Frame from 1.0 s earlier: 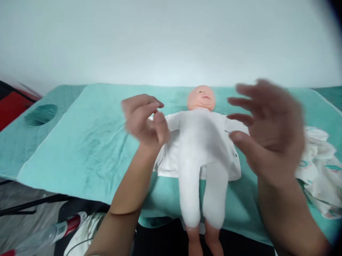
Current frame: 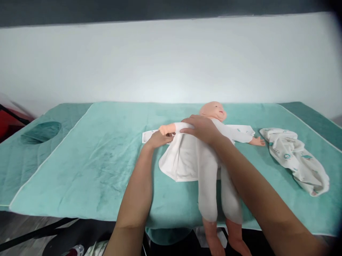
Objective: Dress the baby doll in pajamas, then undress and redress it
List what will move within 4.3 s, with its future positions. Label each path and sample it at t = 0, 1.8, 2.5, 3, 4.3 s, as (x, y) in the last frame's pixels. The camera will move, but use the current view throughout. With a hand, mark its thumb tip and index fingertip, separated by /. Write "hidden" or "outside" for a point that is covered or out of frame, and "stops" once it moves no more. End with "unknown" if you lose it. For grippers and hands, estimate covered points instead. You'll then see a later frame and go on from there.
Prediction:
baby doll: (215, 151) (210, 144) (198, 144) (195, 145) (195, 147)
white patterned pajama top: (188, 151) (182, 146) (192, 137) (199, 135) (191, 142)
left hand: (174, 139)/(173, 137) (169, 128)/(167, 126) (199, 114)/(197, 114) (232, 152)/(229, 147) (185, 171)/(183, 164)

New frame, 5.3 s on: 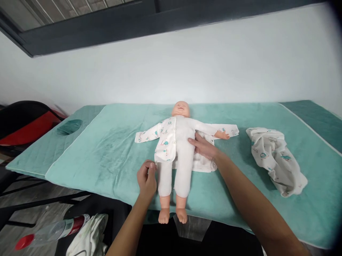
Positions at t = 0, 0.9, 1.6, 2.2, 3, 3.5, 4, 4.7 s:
baby doll: (177, 143) (173, 141) (171, 141) (171, 140) (175, 144) (175, 146) (182, 141) (180, 141)
white patterned pajama top: (169, 138) (193, 145) (195, 144) (196, 146) (184, 136) (177, 139) (180, 133) (179, 133)
left hand: (152, 163)/(156, 170) (204, 124)/(206, 120) (200, 125)/(204, 125) (201, 127)/(201, 125) (181, 127)/(184, 118) (170, 138)/(174, 131) (169, 135)/(168, 133) (158, 135)/(160, 132)
right hand: (189, 139)/(186, 131) (207, 131)/(211, 132) (229, 118)/(228, 125) (225, 123)/(224, 123) (204, 164)/(184, 147) (201, 133)/(201, 143) (194, 137)/(196, 127) (196, 155)/(192, 150)

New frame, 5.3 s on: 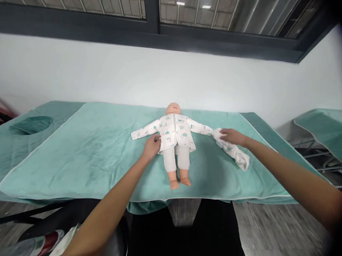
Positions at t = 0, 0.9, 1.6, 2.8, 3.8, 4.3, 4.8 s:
white patterned pajama pants: (232, 149) (191, 157) (185, 197) (191, 179) (188, 180) (185, 193) (183, 199)
left hand: (163, 140)/(163, 138) (173, 141)/(168, 144) (195, 157)/(190, 137) (194, 183)/(193, 164) (180, 153)/(181, 147) (185, 187)/(185, 179) (184, 189)/(184, 188)
right hand: (222, 138)/(220, 137) (205, 123)/(203, 123) (192, 163)/(188, 150) (206, 141)/(193, 147) (193, 181)/(181, 177) (194, 184)/(187, 182) (193, 187)/(188, 182)

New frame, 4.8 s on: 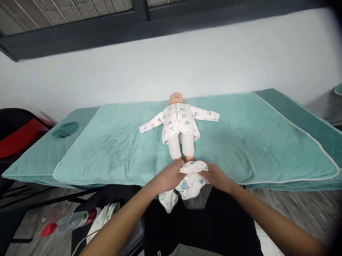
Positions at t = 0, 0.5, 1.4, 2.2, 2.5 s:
white patterned pajama pants: (187, 182) (188, 176) (190, 157) (190, 156) (190, 153)
left hand: (186, 173)/(188, 172) (190, 162)/(189, 162) (192, 137)/(189, 138) (186, 137)/(185, 135) (187, 138)/(184, 137)
right hand: (197, 171)/(193, 167) (199, 163)/(197, 162) (202, 138)/(199, 137) (201, 140)/(196, 138) (201, 132)/(199, 132)

